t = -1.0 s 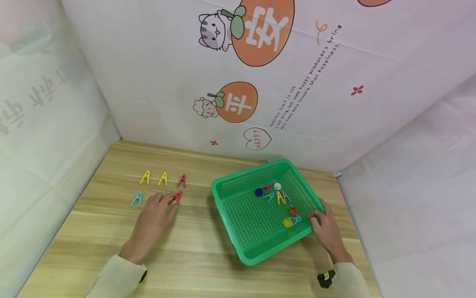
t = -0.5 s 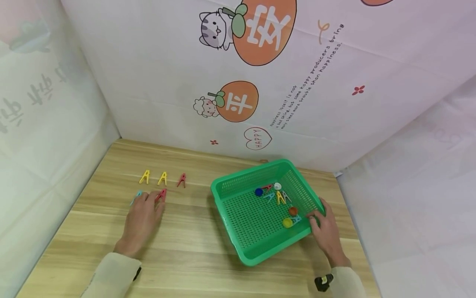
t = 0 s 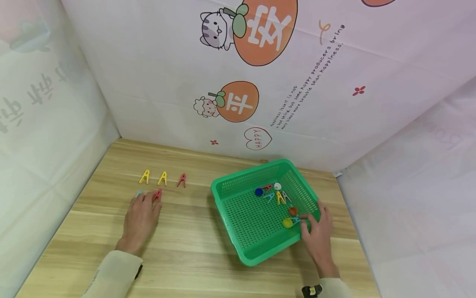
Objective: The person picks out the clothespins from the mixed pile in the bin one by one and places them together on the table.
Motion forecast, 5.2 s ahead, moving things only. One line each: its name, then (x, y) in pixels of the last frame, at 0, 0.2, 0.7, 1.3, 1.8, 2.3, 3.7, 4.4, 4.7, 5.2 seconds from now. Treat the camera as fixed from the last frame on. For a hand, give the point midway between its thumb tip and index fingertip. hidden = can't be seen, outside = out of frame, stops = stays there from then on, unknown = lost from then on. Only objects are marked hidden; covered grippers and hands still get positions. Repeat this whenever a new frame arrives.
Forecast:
green plastic basket: (268, 211) (268, 212) (268, 212) (266, 220) (266, 225) stops
left hand: (163, 199) (162, 199) (161, 199) (160, 201) (160, 202) (161, 202) (168, 198) (195, 191) (209, 189) (239, 185)
right hand: (308, 221) (306, 222) (306, 222) (309, 223) (309, 219) (306, 214) (303, 207) (298, 210) (295, 213) (291, 216)

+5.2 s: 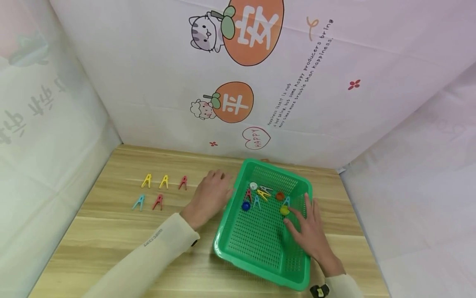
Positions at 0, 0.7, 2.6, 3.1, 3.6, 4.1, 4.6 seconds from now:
left hand: (237, 185) (263, 182) (266, 207) (274, 206) (277, 205) (268, 207) (256, 205)

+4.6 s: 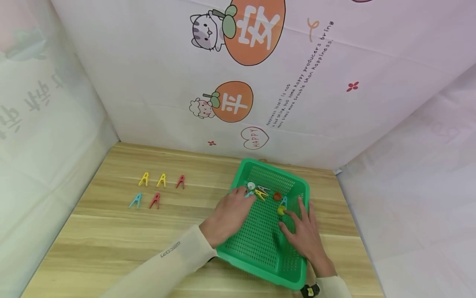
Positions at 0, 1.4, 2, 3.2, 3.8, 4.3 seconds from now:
light blue clothespin: (249, 195) hidden (179, 190) (177, 193) stops
left hand: (254, 205) (195, 197) (185, 199) (182, 204) (185, 205) (187, 202)

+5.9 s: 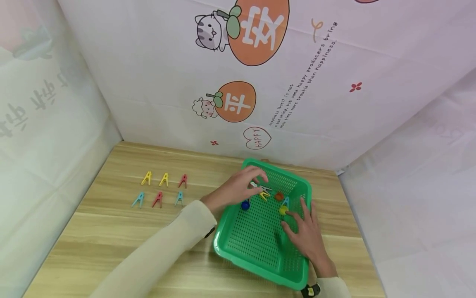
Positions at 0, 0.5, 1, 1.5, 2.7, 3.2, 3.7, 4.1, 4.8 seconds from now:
left hand: (269, 187) (268, 192) (266, 196) (268, 200) (274, 217) (281, 217) (278, 219) (272, 215) (237, 206)

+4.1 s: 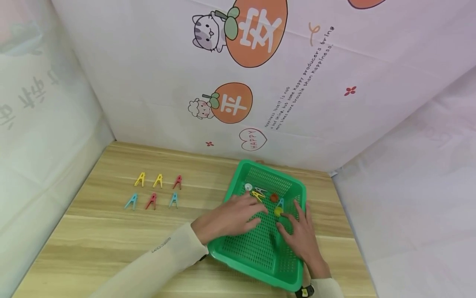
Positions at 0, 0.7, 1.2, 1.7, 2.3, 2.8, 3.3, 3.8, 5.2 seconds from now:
red clothespin: hidden (211, 189) (176, 195) (144, 207) (121, 215) (121, 218) (123, 219) (123, 219) (121, 224)
left hand: (268, 217) (233, 208) (199, 212) (167, 223) (144, 230) (142, 237) (143, 239) (142, 239) (205, 208)

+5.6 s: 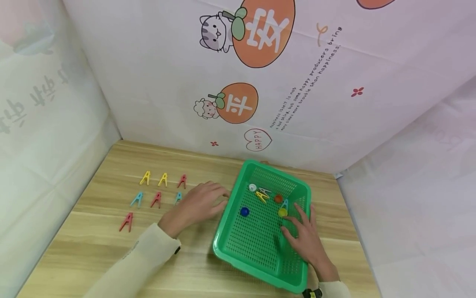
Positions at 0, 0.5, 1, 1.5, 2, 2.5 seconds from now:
left hand: (233, 200) (248, 201) (250, 199) (254, 198) (262, 197) (260, 197)

